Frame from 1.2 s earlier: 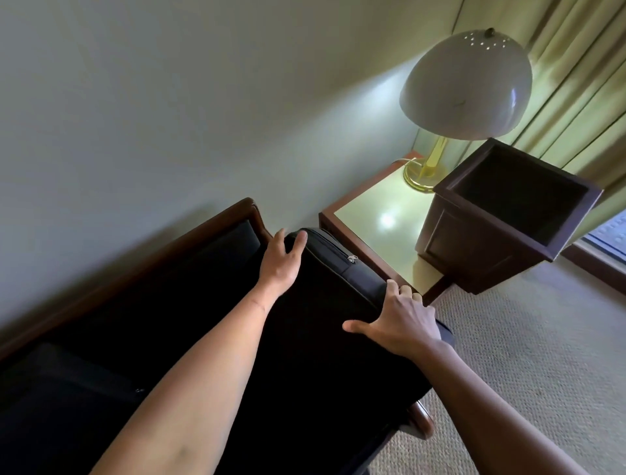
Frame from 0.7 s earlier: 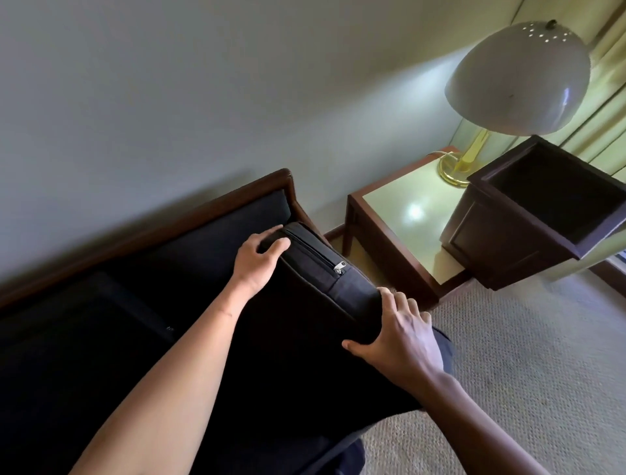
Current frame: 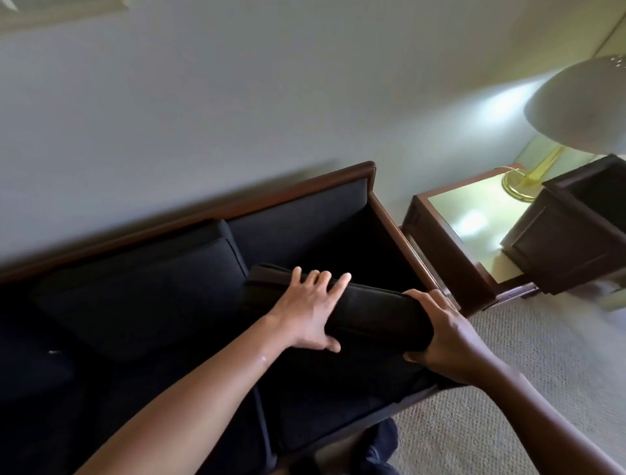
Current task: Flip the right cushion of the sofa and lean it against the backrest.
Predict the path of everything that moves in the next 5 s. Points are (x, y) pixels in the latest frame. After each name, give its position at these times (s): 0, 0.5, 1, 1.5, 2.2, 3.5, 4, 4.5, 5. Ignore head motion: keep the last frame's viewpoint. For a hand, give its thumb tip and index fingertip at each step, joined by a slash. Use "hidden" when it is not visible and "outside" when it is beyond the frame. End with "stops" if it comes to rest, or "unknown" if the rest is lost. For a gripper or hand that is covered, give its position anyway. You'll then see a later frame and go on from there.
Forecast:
black sofa back cushion: (342, 328) (283, 325) (252, 348) (258, 347) (331, 289) (325, 244) (306, 253) stops
black sofa back cushion: (147, 292) (147, 292) (147, 292) (147, 292) (147, 292) (147, 292) (174, 293) (168, 294) (147, 298)
left hand: (339, 353)/(344, 274) (226, 360)/(212, 303) (135, 356)/(132, 347) (175, 395)/(159, 338) (273, 320)/(255, 280) (231, 279)/(220, 254) (104, 277)/(69, 300) (90, 272)/(48, 310) (86, 276)/(51, 300)
right hand: (404, 359)/(402, 292) (257, 335)/(241, 258) (201, 380)/(207, 319) (288, 355)/(282, 308) (358, 282)/(355, 249) (280, 242)/(284, 224) (201, 245)/(222, 227) (183, 251)/(205, 229) (176, 251)/(193, 232)

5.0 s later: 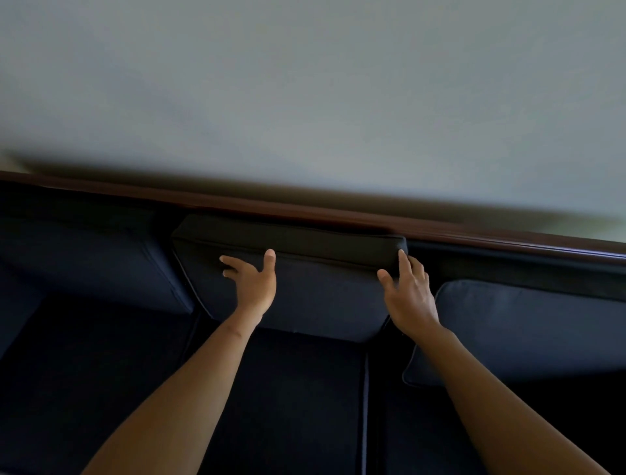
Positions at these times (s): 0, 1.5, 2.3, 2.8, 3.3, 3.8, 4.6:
black sofa back cushion: (528, 328) (504, 302) (489, 302) (515, 302) stops
left hand: (270, 250)/(222, 257) (478, 271)/(456, 265) (468, 278)/(428, 268) (321, 296)/(315, 287) (191, 229)/(173, 231) (182, 224)/(178, 229) (198, 231)/(181, 229)
right hand: (383, 269)/(404, 248) outside outside (444, 302)/(451, 277) (395, 282)/(411, 262) (400, 287)/(394, 287) (403, 289)/(396, 289)

